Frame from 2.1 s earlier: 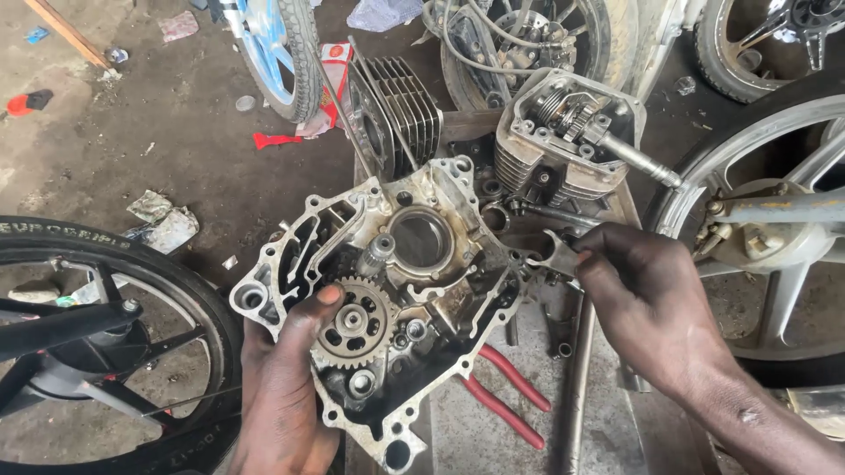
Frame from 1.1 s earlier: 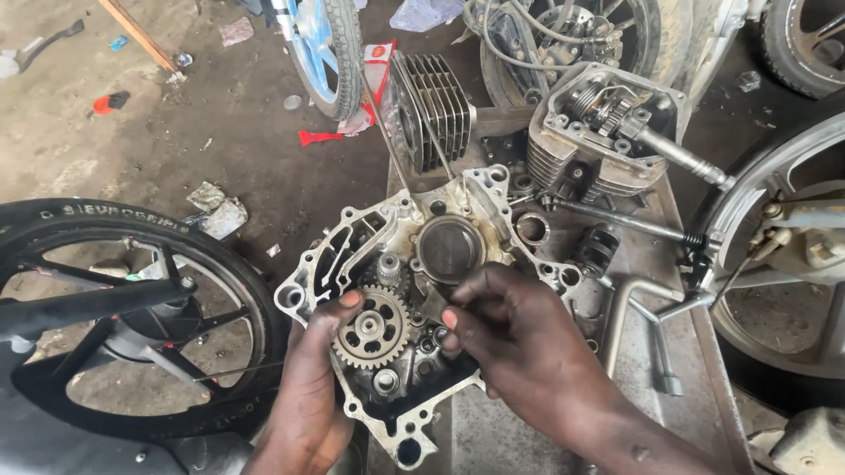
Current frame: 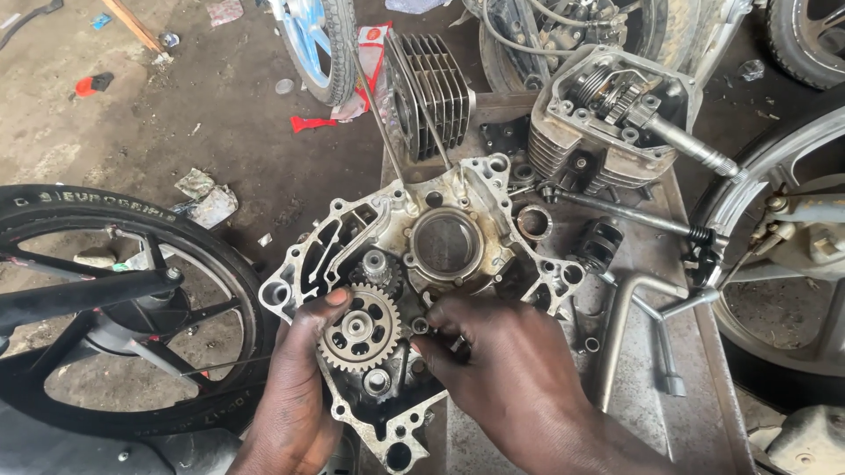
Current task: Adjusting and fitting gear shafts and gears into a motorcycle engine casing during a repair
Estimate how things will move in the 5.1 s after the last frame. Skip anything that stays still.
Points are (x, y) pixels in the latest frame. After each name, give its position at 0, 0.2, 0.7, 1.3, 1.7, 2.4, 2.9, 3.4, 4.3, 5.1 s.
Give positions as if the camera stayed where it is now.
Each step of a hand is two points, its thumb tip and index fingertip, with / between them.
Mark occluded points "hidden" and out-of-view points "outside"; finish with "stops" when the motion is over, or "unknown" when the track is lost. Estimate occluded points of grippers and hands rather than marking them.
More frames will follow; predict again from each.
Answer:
metal shift fork: (589, 332) (589, 332) (589, 332) hidden hidden hidden hidden hidden (540, 397) (488, 322)
left hand: (340, 295)/(362, 273) (343, 294)/(358, 267) (349, 296)/(372, 278) (349, 296)/(361, 265) (348, 296)/(359, 268) (364, 295)/(379, 265) (368, 287)/(387, 259) (357, 283)/(376, 260) (342, 291)/(367, 275) (352, 266)/(376, 252)
right hand: (415, 346)/(429, 337) (420, 347)/(443, 342) (417, 358)/(421, 309) (433, 339)/(426, 298) (432, 342)/(424, 296) (521, 322)/(522, 279) (581, 334)/(586, 308) (584, 354)/(593, 348) (584, 430)/(560, 408) (518, 350)/(516, 339)

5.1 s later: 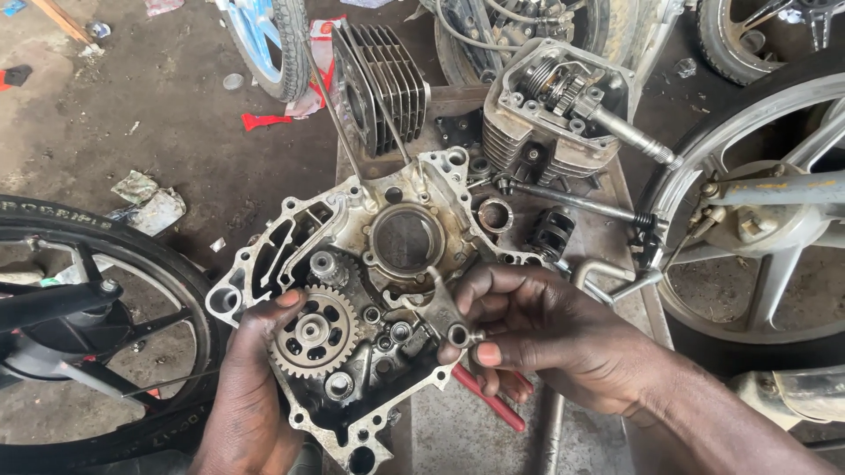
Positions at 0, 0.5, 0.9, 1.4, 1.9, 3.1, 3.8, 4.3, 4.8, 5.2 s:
metal shift fork: (442, 317) (431, 303) (431, 279) (426, 270) hidden (369, 346) (372, 341) (366, 353) (384, 334) (367, 343)
left hand: (297, 267)/(324, 251) (295, 276)/(325, 257) (288, 293)/(322, 279) (290, 292)/(318, 285) (290, 298)/(310, 295) (285, 294)/(318, 291) (286, 294)/(329, 285) (285, 299)/(302, 289) (285, 293)/(304, 287) (264, 272)/(312, 256)
right hand: (472, 343)/(471, 332) (465, 319)/(465, 312) (432, 304)/(428, 281) (441, 277)/(407, 247) (454, 283)/(405, 263) (377, 353)/(372, 332) (386, 348)/(388, 336) (369, 378)/(371, 353) (389, 354)/(383, 328) (392, 365)/(371, 336)

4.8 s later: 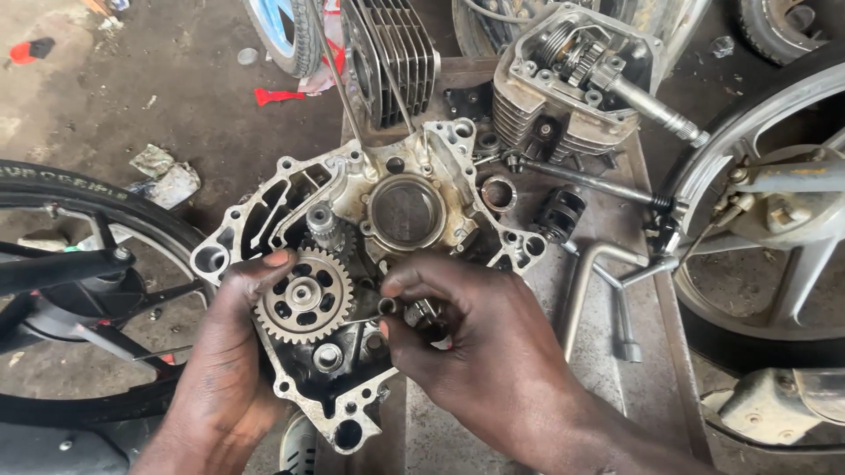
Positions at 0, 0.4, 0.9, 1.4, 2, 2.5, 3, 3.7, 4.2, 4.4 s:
engine crankcase half with gears: (366, 270) (363, 269) (378, 268) (381, 278) (380, 279) (376, 278) (376, 278) (378, 276) (374, 281) (379, 284)
metal shift fork: (366, 285) (355, 285) hidden hidden hidden hidden (372, 297) (376, 298) (380, 297) (383, 298)
metal shift fork: (382, 307) (362, 314) (373, 314) (376, 322) (378, 315) (376, 321) (382, 317) (384, 326) stops
left hand: (284, 263)/(304, 258) (260, 238)/(312, 225) (291, 216)/(343, 195) (297, 272)/(342, 241) (308, 247)/(350, 223) (284, 276)/(320, 254) (291, 274)/(325, 246) (290, 276)/(326, 251) (286, 262)/(315, 243) (287, 261)/(311, 245)
right hand: (386, 328)/(380, 301) (387, 338)/(366, 307) (381, 338)/(365, 302) (379, 343)/(371, 305) (361, 345)/(364, 319) (371, 341)/(374, 336) (382, 343)/(369, 319) (406, 335)/(398, 318) (436, 326)/(430, 304) (460, 313)/(462, 290)

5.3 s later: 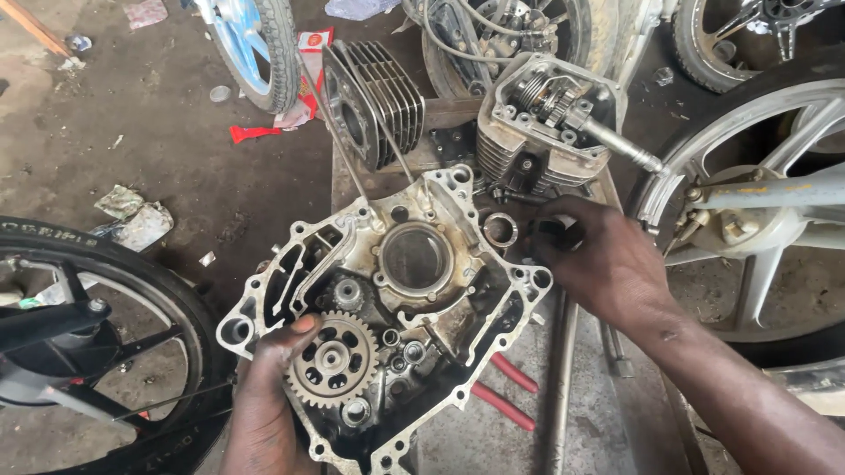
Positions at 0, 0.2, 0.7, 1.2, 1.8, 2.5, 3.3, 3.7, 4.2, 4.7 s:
black grooved shift drum: (553, 237) (555, 234) (572, 220) (522, 280) (471, 331) (458, 357) (432, 356) (425, 359) (419, 355) (417, 362)
left hand: (297, 307)/(311, 295) (298, 302)/(312, 288) (304, 294)/(319, 280) (300, 297)/(315, 283) (292, 309)/(305, 295) (283, 299)/(298, 283) (289, 290)/(305, 275) (294, 293)/(309, 278) (300, 310)/(315, 293) (308, 310)/(322, 291)
right hand: (523, 232)/(537, 220) (521, 239)/(533, 226) (521, 227)/(531, 209) (544, 278)/(546, 252) (481, 319)/(482, 287) (485, 345)/(479, 310) (458, 352)/(449, 315) (453, 360)/(443, 323) (449, 372)/(435, 337) (435, 384)/(421, 349)

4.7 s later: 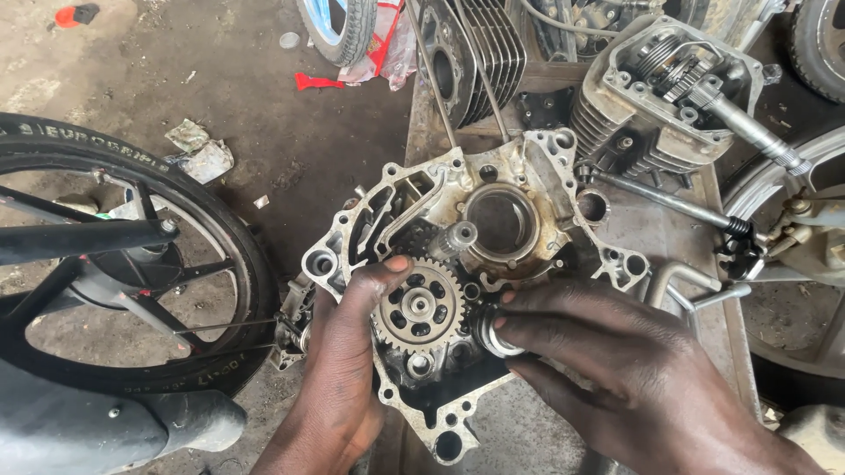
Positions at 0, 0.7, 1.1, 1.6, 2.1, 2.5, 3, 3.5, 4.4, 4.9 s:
black grooved shift drum: (496, 329) (501, 323) (495, 326) (499, 321) (518, 322) (515, 320) (508, 320) (517, 322) stops
left hand: (395, 256)/(405, 240) (405, 261)/(416, 248) (402, 257)/(425, 241) unknown
right hand: (513, 354)/(504, 316) (506, 368)/(496, 335) (506, 362)/(494, 328) (505, 352)/(494, 316) (516, 355)/(506, 313) (457, 349)/(446, 307) (443, 349)/(432, 306) (475, 351)/(464, 299) (450, 360)/(439, 301) (453, 360)/(444, 296)

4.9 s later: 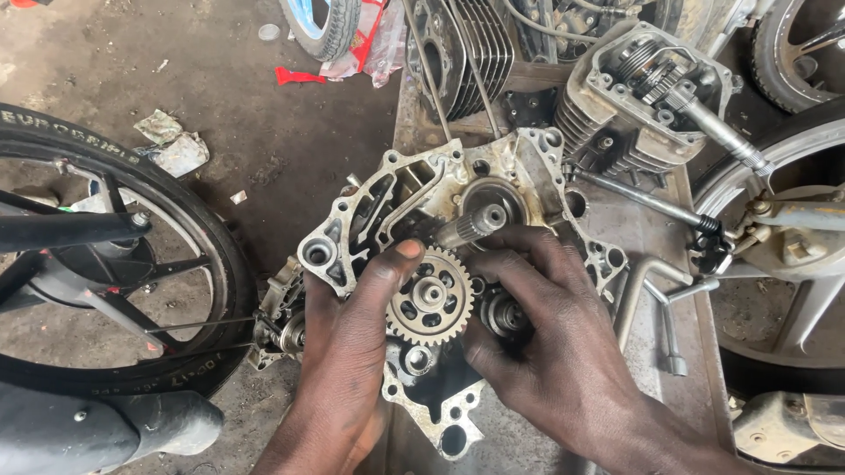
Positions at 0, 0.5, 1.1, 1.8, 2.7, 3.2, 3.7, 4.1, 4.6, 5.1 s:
right hand: (443, 352)/(435, 287) (444, 355)/(437, 285) (444, 356)/(437, 281) (430, 359)/(423, 277) (473, 346)/(464, 251) (460, 354)/(455, 256) (460, 353)/(458, 253) (474, 339)/(472, 241) (478, 343)/(476, 245) (529, 305)/(530, 208)

